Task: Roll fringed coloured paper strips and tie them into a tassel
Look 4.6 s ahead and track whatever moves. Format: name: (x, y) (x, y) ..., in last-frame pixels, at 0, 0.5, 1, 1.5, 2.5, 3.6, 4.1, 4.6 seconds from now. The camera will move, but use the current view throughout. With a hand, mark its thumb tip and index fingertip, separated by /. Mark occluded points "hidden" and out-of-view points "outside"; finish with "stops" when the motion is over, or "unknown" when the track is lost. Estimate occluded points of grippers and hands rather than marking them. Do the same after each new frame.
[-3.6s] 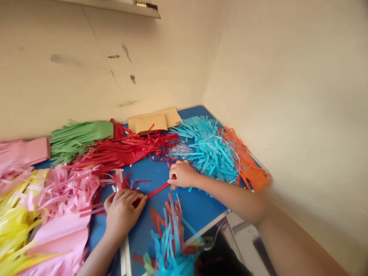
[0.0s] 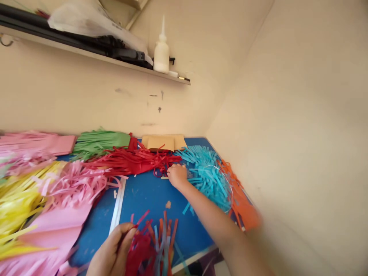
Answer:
red fringed paper strip: hidden (148, 265) (147, 274) (153, 274) (161, 263) hidden hidden (149, 272)
white string: (225, 178) (225, 178) (225, 178) (225, 178) (225, 178) (222, 197) (224, 185) (191, 214)
right hand: (170, 173)/(170, 175) (160, 247)/(161, 239) (166, 252)/(170, 249) (167, 262)/(168, 256) (181, 252)/(180, 245) (209, 163)/(210, 163) (218, 164)/(214, 169) (168, 236)/(174, 249)

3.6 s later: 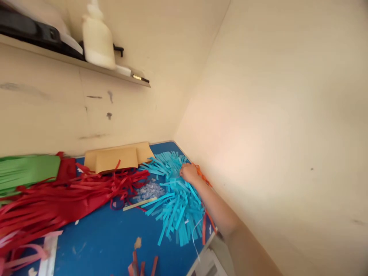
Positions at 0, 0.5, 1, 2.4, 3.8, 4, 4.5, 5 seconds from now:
pink fringed paper strip: hidden hidden hidden hidden hidden outside (125, 242) (113, 239)
white string: (197, 207) (199, 198) (169, 260) (190, 202) stops
right hand: (180, 172)/(182, 171) (190, 176)/(187, 182) outside (210, 168)/(208, 165) outside outside (153, 220)/(147, 218) (135, 225)/(123, 226)

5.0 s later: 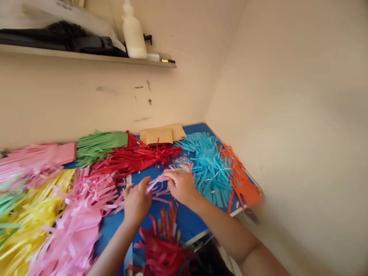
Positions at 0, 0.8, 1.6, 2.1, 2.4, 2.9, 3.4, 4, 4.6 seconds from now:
pink fringed paper strip: (156, 184) (156, 192) (158, 191) (160, 191) (162, 189) (159, 188) (158, 194) (158, 193) (156, 189)
left hand: (147, 187)/(151, 179) (150, 206)/(159, 196) (149, 189)/(146, 195) (152, 186)/(145, 194) (150, 187)/(151, 186) (148, 195)/(153, 191) (148, 196)/(150, 196) (151, 192)/(145, 201) (155, 196)/(154, 194)
right hand: (169, 179)/(161, 178) (171, 202)/(162, 192) (166, 187)/(168, 189) (167, 187)/(170, 189) (171, 179)/(173, 175) (171, 188)/(164, 186) (166, 190)/(167, 191) (167, 187)/(171, 188) (163, 188)/(166, 190)

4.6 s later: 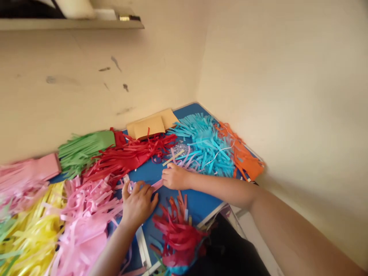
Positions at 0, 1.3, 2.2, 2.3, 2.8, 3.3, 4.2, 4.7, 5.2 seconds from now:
pink fringed paper strip: (157, 186) (160, 191) (158, 189) (159, 191) (164, 192) (164, 190) (160, 230) (164, 229) (140, 227)
left hand: (157, 193)/(156, 191) (148, 197)/(147, 200) (156, 193)/(158, 193) (153, 197)/(158, 195) (151, 200)/(152, 201) (156, 198)/(161, 194) (151, 218)/(153, 213) (154, 217)/(156, 210) (132, 220)/(133, 212)
right hand: (163, 183)/(167, 184) (171, 181)/(174, 182) (160, 187)/(162, 185) (162, 187)/(165, 188) (173, 185)/(176, 184) (170, 185)/(173, 187) (146, 213)/(153, 207) (145, 210)/(148, 213) (183, 157)/(183, 159)

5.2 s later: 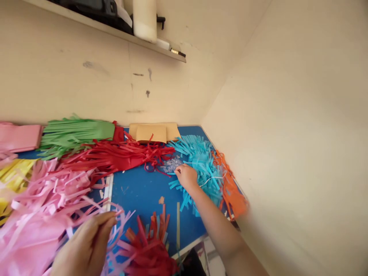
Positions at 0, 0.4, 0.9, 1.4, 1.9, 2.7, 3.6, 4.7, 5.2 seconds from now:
pink fringed paper strip: (115, 238) (121, 238) (126, 251) (127, 250) (128, 246) (128, 241) (128, 254) hidden hidden
white string: (208, 181) (208, 181) (208, 181) (208, 181) (208, 181) (208, 181) (208, 181) (197, 190) (199, 190)
left hand: (111, 227)/(112, 218) (130, 221)/(129, 216) (140, 223)/(141, 223) (142, 222)/(147, 218) (144, 214)/(144, 216) (142, 210)/(142, 211) (137, 222)/(137, 222) unknown
right hand: (176, 171)/(175, 173) (173, 175)/(171, 174) (145, 219)/(146, 217) (150, 219)/(148, 218) (150, 212)/(148, 212) (145, 208)/(144, 204) (142, 216)/(143, 207) (206, 173)/(206, 183) (220, 177)/(217, 177)

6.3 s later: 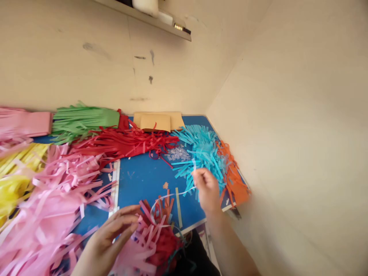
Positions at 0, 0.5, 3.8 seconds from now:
pink fringed paper strip: (138, 247) (136, 249) (121, 274)
white string: (187, 192) (164, 195) (186, 210)
left hand: (141, 226)/(141, 222) (143, 218)/(137, 215) outside
right hand: (189, 173)/(190, 178) (152, 209)/(149, 216) (201, 177)/(196, 173)

